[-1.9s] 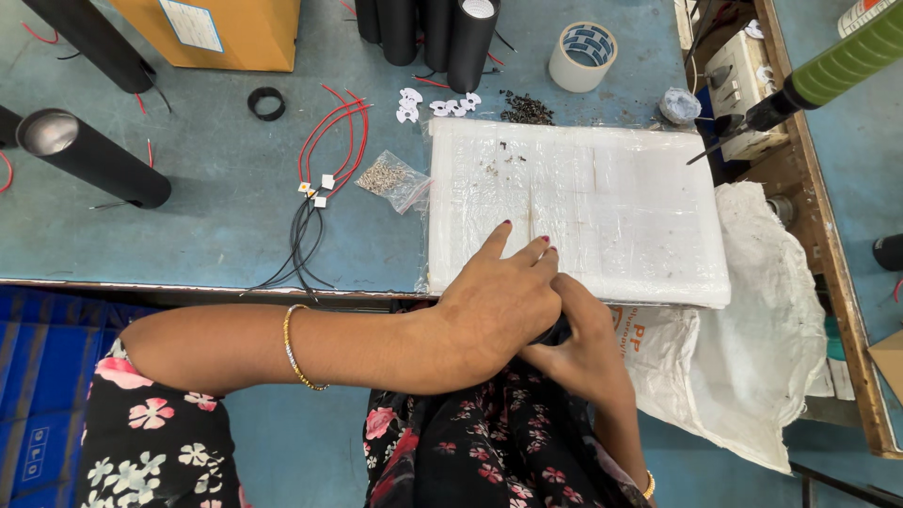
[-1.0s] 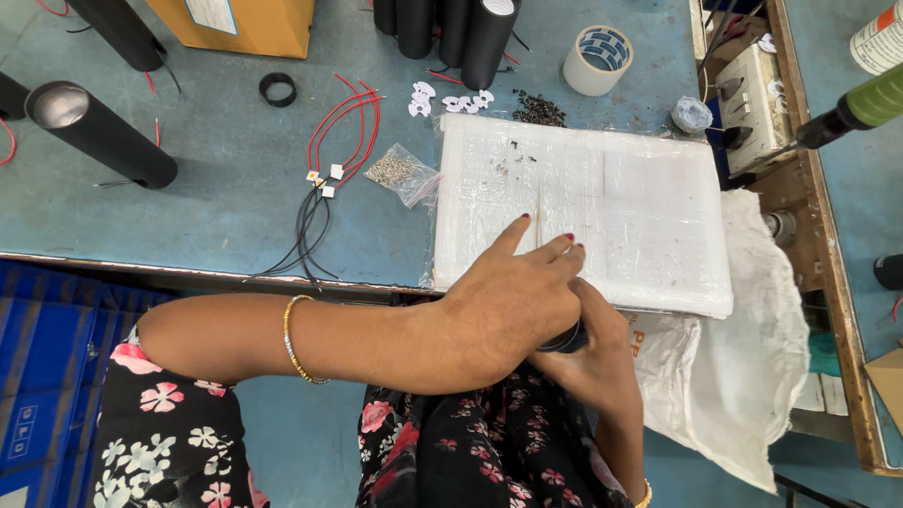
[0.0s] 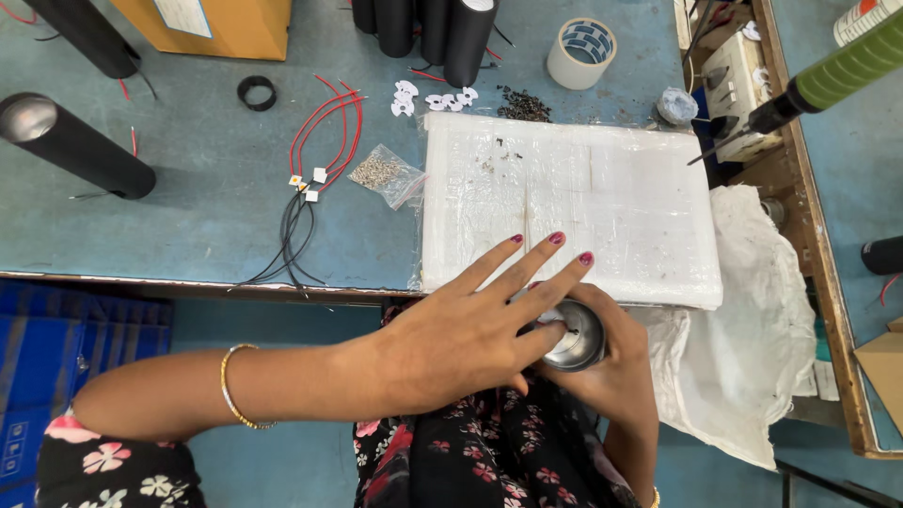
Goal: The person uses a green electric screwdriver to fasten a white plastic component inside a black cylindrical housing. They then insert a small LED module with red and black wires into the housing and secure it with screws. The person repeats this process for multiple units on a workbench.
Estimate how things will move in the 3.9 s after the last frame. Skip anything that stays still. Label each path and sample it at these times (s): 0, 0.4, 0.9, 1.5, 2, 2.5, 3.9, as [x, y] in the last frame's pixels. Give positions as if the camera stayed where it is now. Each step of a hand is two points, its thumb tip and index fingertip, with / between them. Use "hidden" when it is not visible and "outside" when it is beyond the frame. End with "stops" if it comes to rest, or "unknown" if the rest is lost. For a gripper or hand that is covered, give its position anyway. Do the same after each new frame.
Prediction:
left hand: [521, 388]/[536, 333] [515, 379]/[523, 337] [539, 369]/[549, 329] [536, 346]/[548, 334] [565, 350]/[574, 333] [546, 329]/[552, 325] [554, 332]/[557, 321]
right hand: [531, 352]/[557, 286] [528, 350]/[547, 285] [530, 357]/[561, 289] [529, 349]/[557, 291] [535, 351]/[562, 302] [527, 337]/[557, 283] [534, 333]/[564, 278]

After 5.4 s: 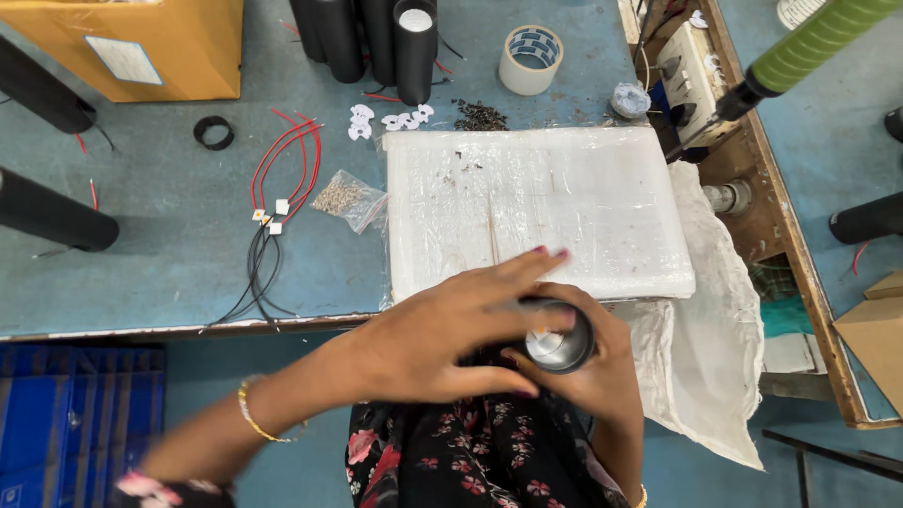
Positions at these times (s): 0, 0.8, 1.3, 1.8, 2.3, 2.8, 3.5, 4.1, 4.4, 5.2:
black cylindrical housing: [556, 337] [480, 268] [487, 278] [496, 287] [489, 299] [485, 297] [485, 306] [484, 319] stops
white plastic LED holder: hidden hidden hidden [488, 210] [486, 297] [494, 294] [481, 295] [482, 304] [483, 308] [485, 311]
left hand: [513, 395]/[552, 310] [492, 304]/[490, 255] [488, 308]/[492, 253] [485, 317]/[498, 272] [488, 327]/[502, 279] [494, 328]/[499, 277] [486, 347]/[480, 290] [459, 337]/[470, 305] [455, 334]/[475, 311] [463, 329]/[473, 305]
right hand: [510, 357]/[540, 290] [453, 150]/[447, 152] [431, 125]/[437, 118] [500, 202]/[492, 199] [498, 290]/[488, 278] [498, 283]/[494, 275] [472, 332]/[472, 278] [469, 338]/[474, 286] stops

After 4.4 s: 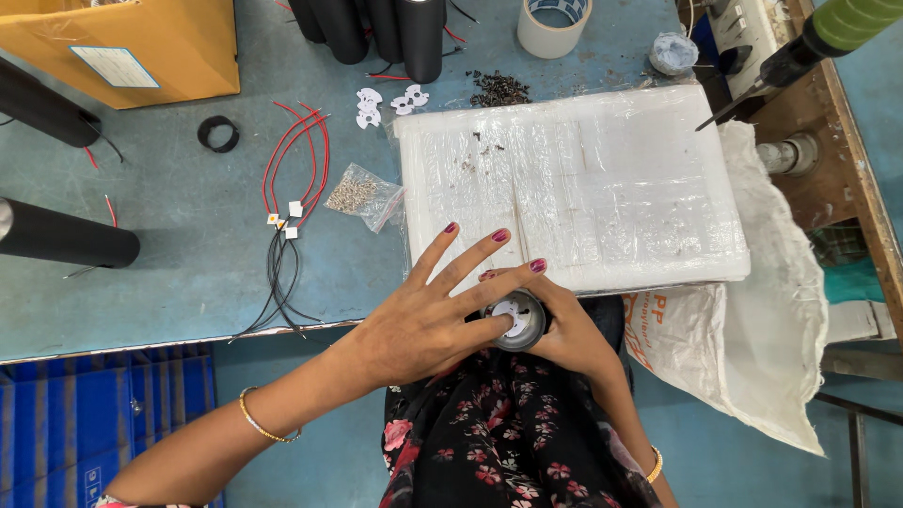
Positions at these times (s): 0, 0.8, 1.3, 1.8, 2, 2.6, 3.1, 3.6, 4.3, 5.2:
black cylindrical housing: [515, 320] [517, 321] [516, 324] [517, 326] [513, 324] [529, 320] [541, 317] [544, 316] [526, 311] [522, 310]
left hand: [484, 346]/[504, 322] [492, 342]/[501, 317] [484, 346]/[491, 321] [479, 339]/[494, 327] [478, 354]/[493, 331] [520, 336]/[529, 317] [512, 324]/[515, 301] [517, 327]/[522, 310] [491, 312]/[499, 291] [499, 304]/[512, 292]
right hand: [499, 339]/[499, 278] [499, 340]/[493, 285] [495, 342]/[496, 282] [497, 340]/[496, 282] [499, 340]/[501, 283] [506, 330]/[512, 264] [506, 332]/[509, 277] stops

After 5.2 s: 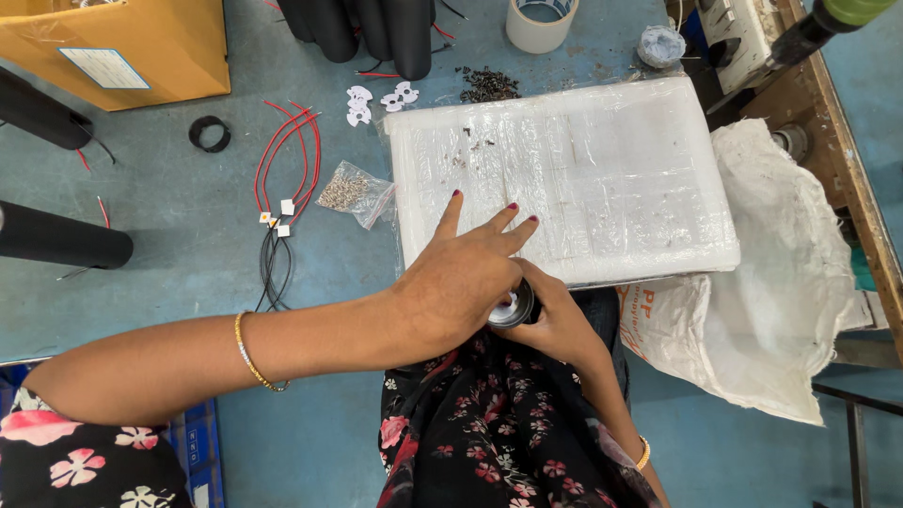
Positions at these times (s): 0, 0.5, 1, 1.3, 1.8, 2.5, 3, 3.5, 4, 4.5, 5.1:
left hand: [489, 297]/[502, 284] [478, 299]/[486, 290] [495, 371]/[494, 300] [487, 356]/[488, 307] [483, 346]/[497, 305] [481, 333]/[485, 298] [482, 334]/[474, 309] [500, 335]/[498, 293] [504, 337]/[492, 304] stops

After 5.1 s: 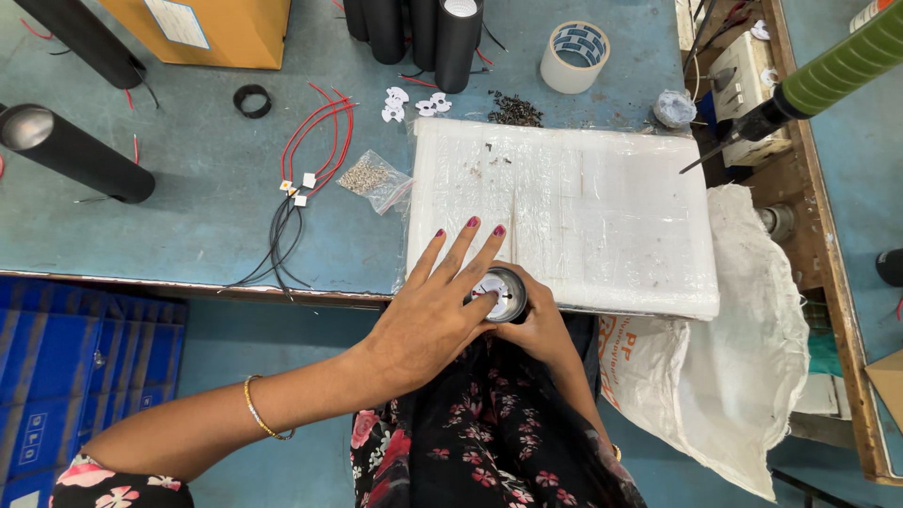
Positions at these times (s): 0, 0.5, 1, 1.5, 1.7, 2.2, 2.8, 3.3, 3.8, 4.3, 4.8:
green electric screwdriver: [840, 72] [840, 72] [840, 72] [840, 72] [840, 72] [840, 72] [840, 72] [840, 72] [901, 3] [795, 177] [690, 256]
right hand: [479, 328]/[488, 268] [477, 327]/[485, 268] [530, 171]/[521, 162] [498, 160]/[499, 156] [536, 165]/[538, 166] [664, 174]/[658, 170] [704, 178]/[705, 181] [689, 198]/[708, 179] outside outside/[890, 83] outside/[754, 193]

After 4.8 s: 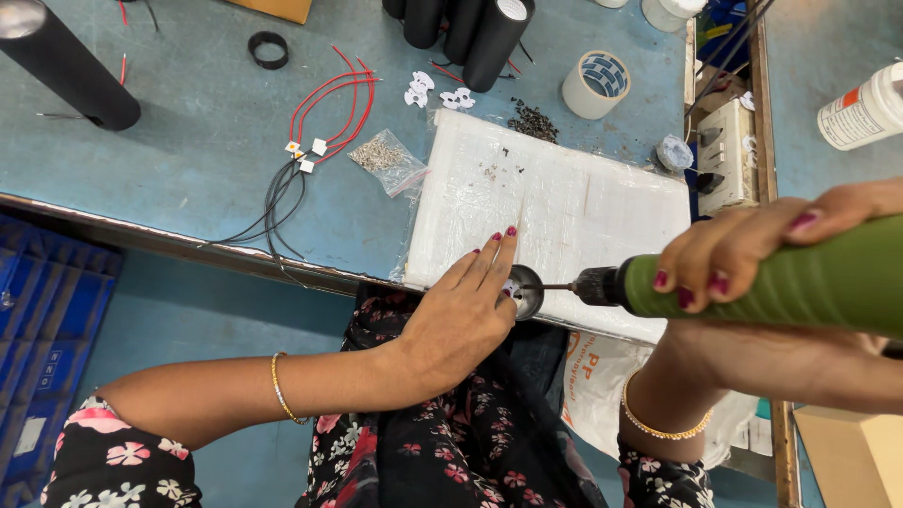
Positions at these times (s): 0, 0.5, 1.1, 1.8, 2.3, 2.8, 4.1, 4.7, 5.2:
black cylindrical housing: [521, 292] [524, 292] [526, 294] [528, 290] [516, 244] [503, 245] [494, 252] stops
white plastic LED holder: [512, 291] [515, 292] [516, 293] [516, 289] [506, 245] [500, 238] stops
green electric screwdriver: [797, 286] [745, 254] [729, 238] [766, 235] outside [748, 61] outside outside outside
left hand: [494, 317]/[491, 300] [495, 313]/[490, 297] [494, 321]/[492, 302] [493, 317]/[495, 298] [513, 281]/[500, 260] [515, 283]/[503, 252] [561, 328]/[569, 314] [572, 335]/[585, 329] [570, 346]/[587, 343]
right hand: outside/[792, 241] [885, 380]/[745, 229] [889, 351]/[724, 235] outside/[711, 222] outside/[860, 99] [718, 97]/[646, 75] outside/[785, 165] outside/[870, 274] outside/[844, 283]

